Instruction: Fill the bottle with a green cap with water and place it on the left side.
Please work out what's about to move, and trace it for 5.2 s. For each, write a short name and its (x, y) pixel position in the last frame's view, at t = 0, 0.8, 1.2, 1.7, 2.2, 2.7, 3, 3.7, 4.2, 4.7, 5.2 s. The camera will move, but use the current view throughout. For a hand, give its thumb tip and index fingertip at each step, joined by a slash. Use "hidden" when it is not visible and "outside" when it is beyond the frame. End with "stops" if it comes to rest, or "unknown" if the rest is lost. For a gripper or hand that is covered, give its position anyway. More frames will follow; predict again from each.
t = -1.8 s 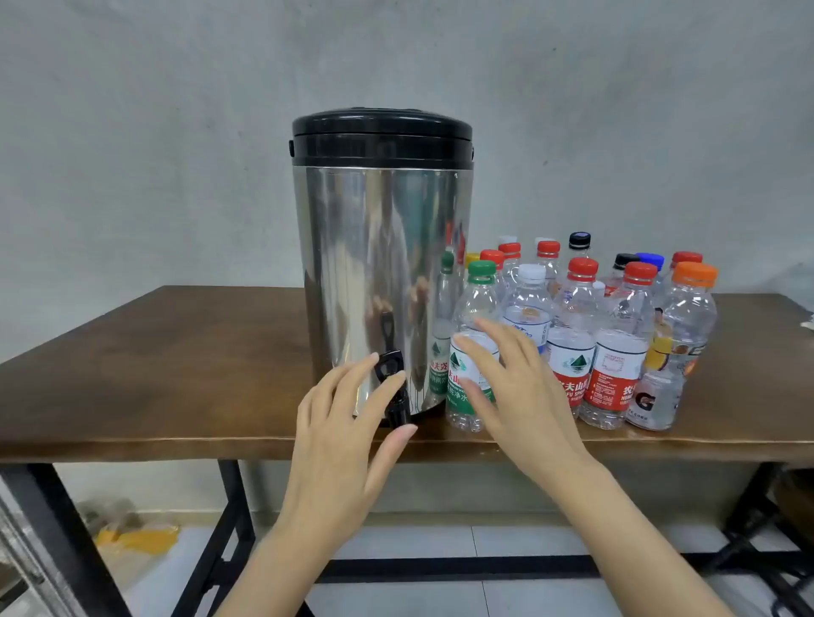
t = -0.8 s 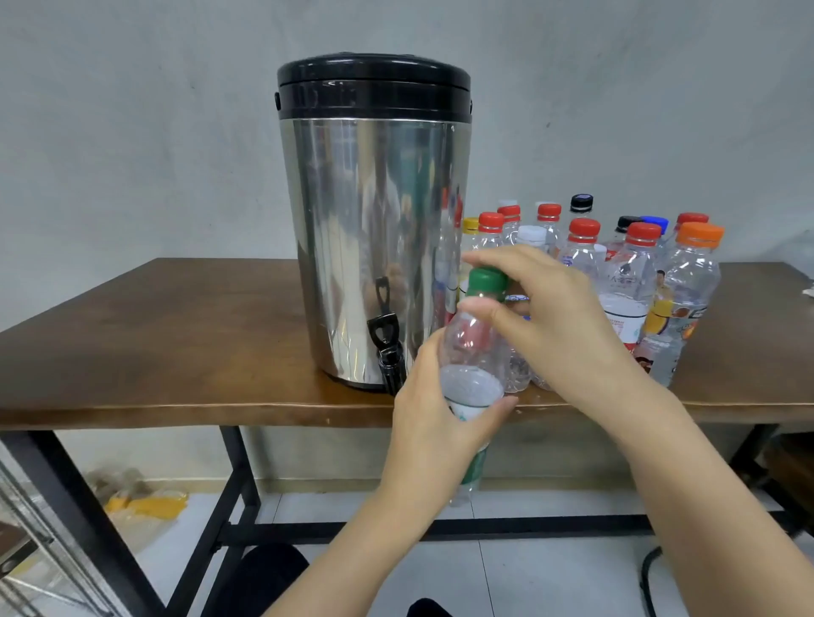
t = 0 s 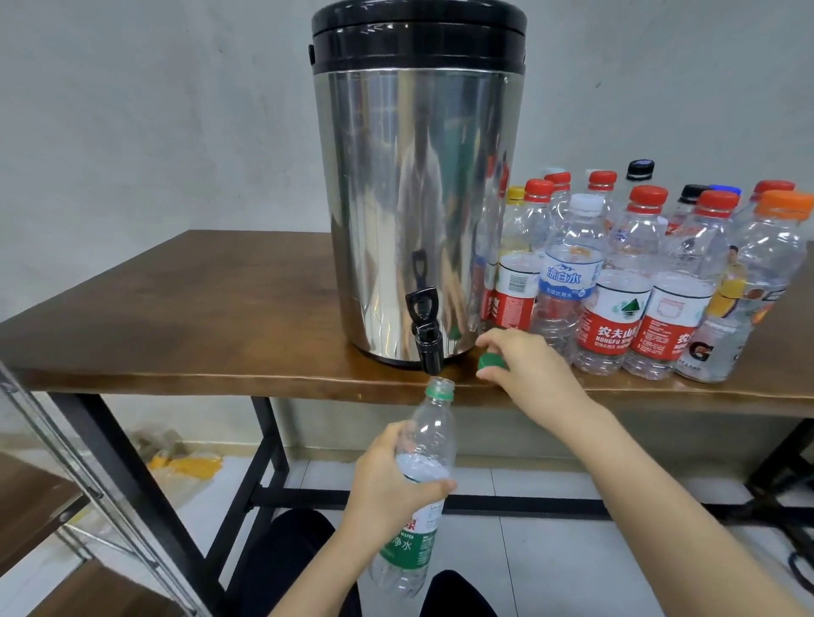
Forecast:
clear bottle with green label: (417, 490) (417, 461) (421, 461) (419, 446) (420, 438) (427, 442) stops
green bottle cap: (491, 363) (469, 363) stops
black dispenser tap lever: (422, 304) (421, 305) (441, 332) (440, 346) (444, 344) (452, 333) stops
left hand: (456, 490)/(426, 432) (449, 463)/(417, 389) (453, 462)/(422, 390) (451, 457)/(422, 386) (452, 442)/(422, 373) (454, 448)/(426, 377) (453, 454)/(422, 381) (456, 453)/(423, 381) (456, 451)/(423, 380) (455, 451)/(422, 380) (450, 453)/(420, 381)
right hand: (478, 370)/(475, 341) (421, 317)/(411, 281) (462, 319)/(453, 324) (418, 346)/(458, 350) (431, 342)/(454, 349) (456, 340)/(456, 339) (459, 341)/(456, 341) (459, 339)/(457, 338) stops

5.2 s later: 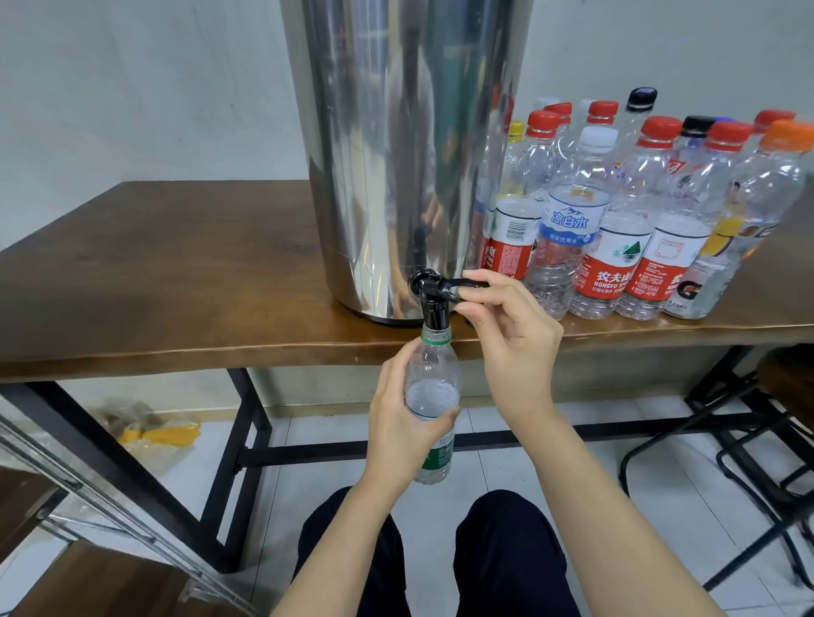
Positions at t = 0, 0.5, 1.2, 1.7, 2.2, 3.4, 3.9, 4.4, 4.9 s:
clear bottle with green label: (432, 406) (429, 406) (420, 407) (418, 406) (417, 406) (417, 406) (417, 404) (415, 409) (376, 420)
green bottle cap: (480, 319) (480, 319) (480, 319) (480, 319) (480, 319) hidden hidden (473, 317) (430, 245)
black dispenser tap lever: (463, 288) (458, 289) (442, 291) (441, 293) (439, 292) (438, 294) (407, 260) stops
left hand: (457, 408)/(422, 339) (455, 406)/(420, 338) (444, 407)/(409, 340) (443, 407)/(406, 341) (442, 408)/(405, 342) (443, 407)/(405, 338) (442, 407)/(406, 338) (439, 415)/(404, 344) (405, 429)/(369, 351)
right hand: (466, 300)/(460, 293) (458, 301)/(458, 289) (443, 304)/(439, 295) (447, 301)/(449, 289) (448, 299)/(450, 290) (457, 297)/(449, 286) (392, 247)/(388, 238) (463, 318)/(478, 306) (434, 265)/(412, 215)

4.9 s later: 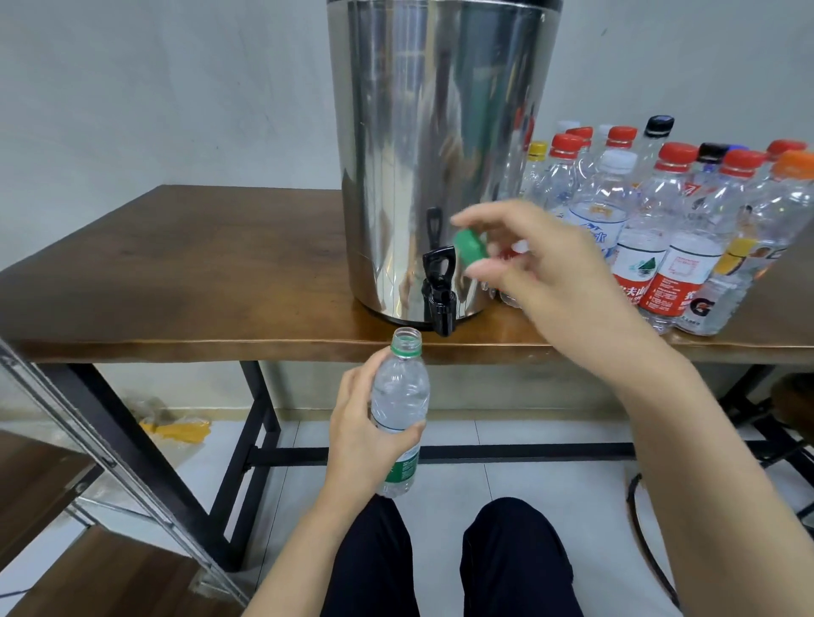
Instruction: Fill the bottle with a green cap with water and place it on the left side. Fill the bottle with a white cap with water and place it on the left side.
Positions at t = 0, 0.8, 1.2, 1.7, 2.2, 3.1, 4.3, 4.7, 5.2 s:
clear bottle with green label: (399, 413) (324, 393) (276, 327) (224, 208) (223, 200) stops
green bottle cap: (469, 247) (316, 299) (244, 227) (200, 124) (196, 119) stops
clear bottle with blue label: (594, 229) (594, 229) (594, 229) (594, 229) (594, 229) (581, 252) (442, 454) (432, 424) (435, 412)
white bottle cap: (617, 160) (617, 160) (617, 160) (617, 160) (617, 160) (615, 160) (518, 318) (508, 325) (507, 323)
left hand: (426, 423)/(396, 348) (353, 395)/(310, 314) (303, 327)/(244, 248) (246, 201)/(188, 146) (254, 224)/(198, 173) (571, 256)/(575, 231) (481, 440)/(448, 396) (464, 411)/(431, 367) (470, 398)/(432, 350)
right hand: (468, 267)/(450, 222) (276, 302)/(317, 286) (263, 225)/(279, 207) (262, 276)/(264, 251) (272, 255)/(274, 226) (593, 168)/(609, 151) (506, 326)/(505, 306) (499, 330)/(503, 303) (503, 289)/(515, 255)

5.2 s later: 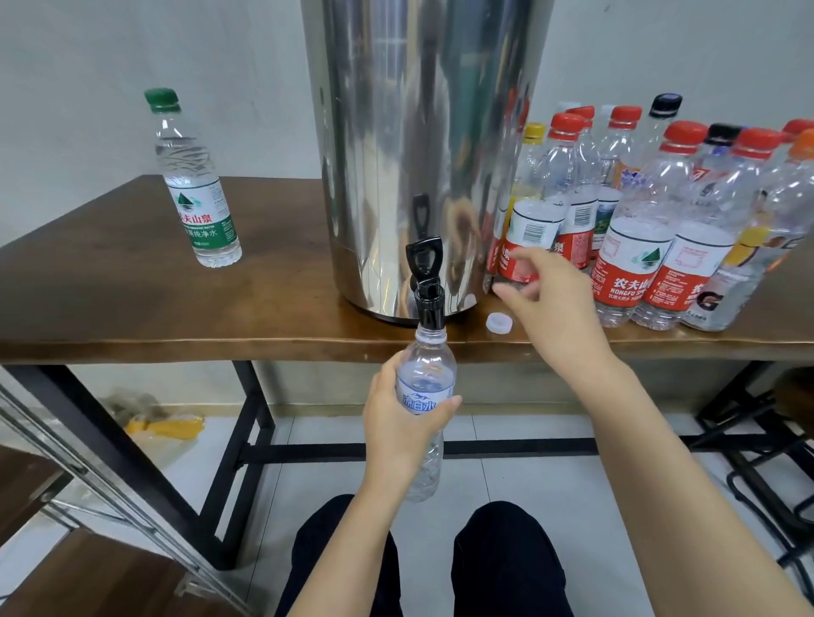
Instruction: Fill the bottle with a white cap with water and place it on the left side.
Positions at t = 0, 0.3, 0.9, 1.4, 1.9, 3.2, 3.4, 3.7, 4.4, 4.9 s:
black dispenser tap lever: (425, 257) (425, 257) (450, 303) (457, 292) stops
right hand: (497, 283)/(509, 245) (431, 261)/(415, 209) (470, 304)/(460, 304) (457, 298)/(460, 293) (468, 290)/(465, 279) (462, 299)/(465, 284) stops

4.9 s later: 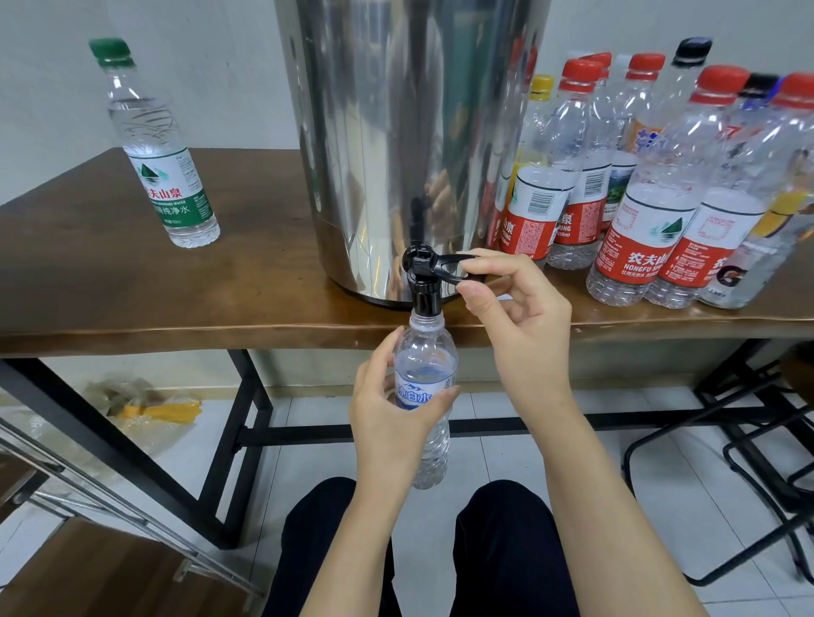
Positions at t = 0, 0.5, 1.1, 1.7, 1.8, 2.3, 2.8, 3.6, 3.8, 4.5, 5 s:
clear bottle with blue label: (425, 401) (425, 402) (425, 402) (425, 401) (425, 401) (425, 398) (424, 397) (417, 394) (418, 396) (427, 422) (473, 425)
white bottle cap: (505, 299) (505, 299) (505, 299) (505, 299) (505, 299) (505, 299) (505, 299) (505, 299) (505, 299) (498, 305) (505, 320)
black dispenser tap lever: (455, 267) (454, 267) (455, 267) (455, 267) (454, 267) (454, 267) (454, 267) (414, 227) stops
left hand: (458, 391)/(405, 328) (458, 391)/(404, 328) (456, 395)/(405, 330) (457, 396)/(407, 330) (456, 394)/(407, 330) (457, 393)/(407, 331) (459, 392)/(409, 328) (451, 394)/(405, 326) (451, 394)/(405, 328) (456, 418)/(416, 350) (503, 424)/(464, 338)
right hand: (461, 280)/(467, 261) (461, 279)/(467, 262) (459, 281)/(465, 265) (459, 282)/(465, 264) (459, 281)/(465, 263) (460, 279)/(465, 263) (459, 284)/(459, 263) (389, 212)/(391, 218) (428, 223)/(429, 205) (487, 308)/(492, 294) (499, 330)/(469, 304)

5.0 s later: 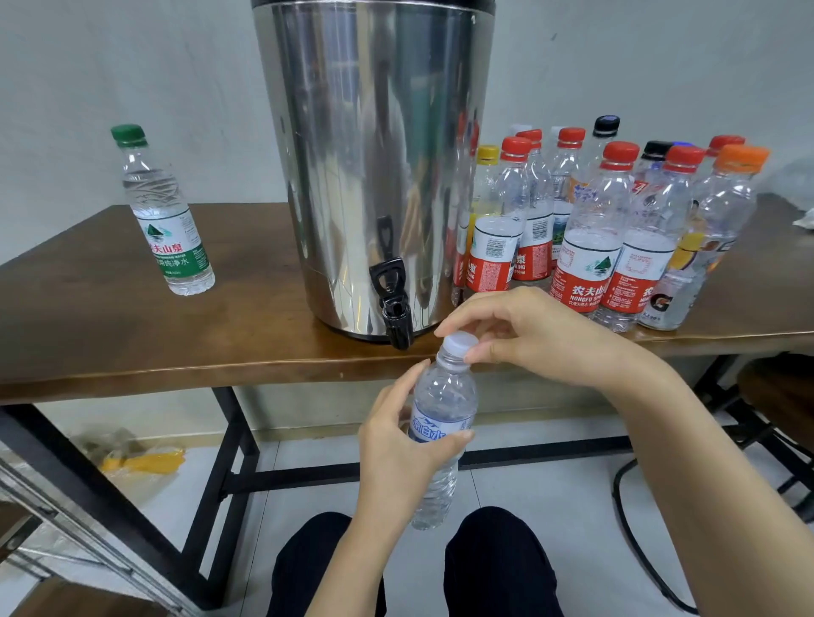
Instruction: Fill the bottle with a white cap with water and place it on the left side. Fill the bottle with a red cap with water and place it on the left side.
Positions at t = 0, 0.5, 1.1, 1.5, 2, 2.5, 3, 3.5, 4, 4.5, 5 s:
clear bottle with blue label: (440, 435) (423, 445) (80, 356) outside outside (43, 197) (217, 207) stops
white bottle cap: (459, 345) (442, 349) (213, 242) (56, 150) (46, 151) (60, 141) (51, 137) (51, 137) hidden hidden hidden
red-capped bottle with red label: (594, 235) (594, 235) (594, 235) (594, 235) (594, 235) (594, 235) (594, 235) (594, 235) (594, 235) (592, 247) (514, 351)
left hand: (472, 439)/(434, 365) (464, 438)/(424, 359) (292, 332)/(235, 270) (135, 228)/(48, 185) (165, 304)/(99, 270) (168, 287)/(103, 266) (215, 302)/(214, 282) (507, 274)/(511, 244) (508, 307)/(525, 274) (545, 299)/(531, 263) (573, 335)/(536, 269)
right hand: (461, 355)/(434, 334) (424, 359)/(422, 338) (273, 290)/(268, 264) (195, 314)/(194, 283) (199, 300)/(212, 274) (201, 293)/(214, 271) (222, 312)/(224, 273) (546, 270)/(554, 237) (600, 162)/(628, 109) (603, 162)/(619, 123) (549, 222)/(548, 241)

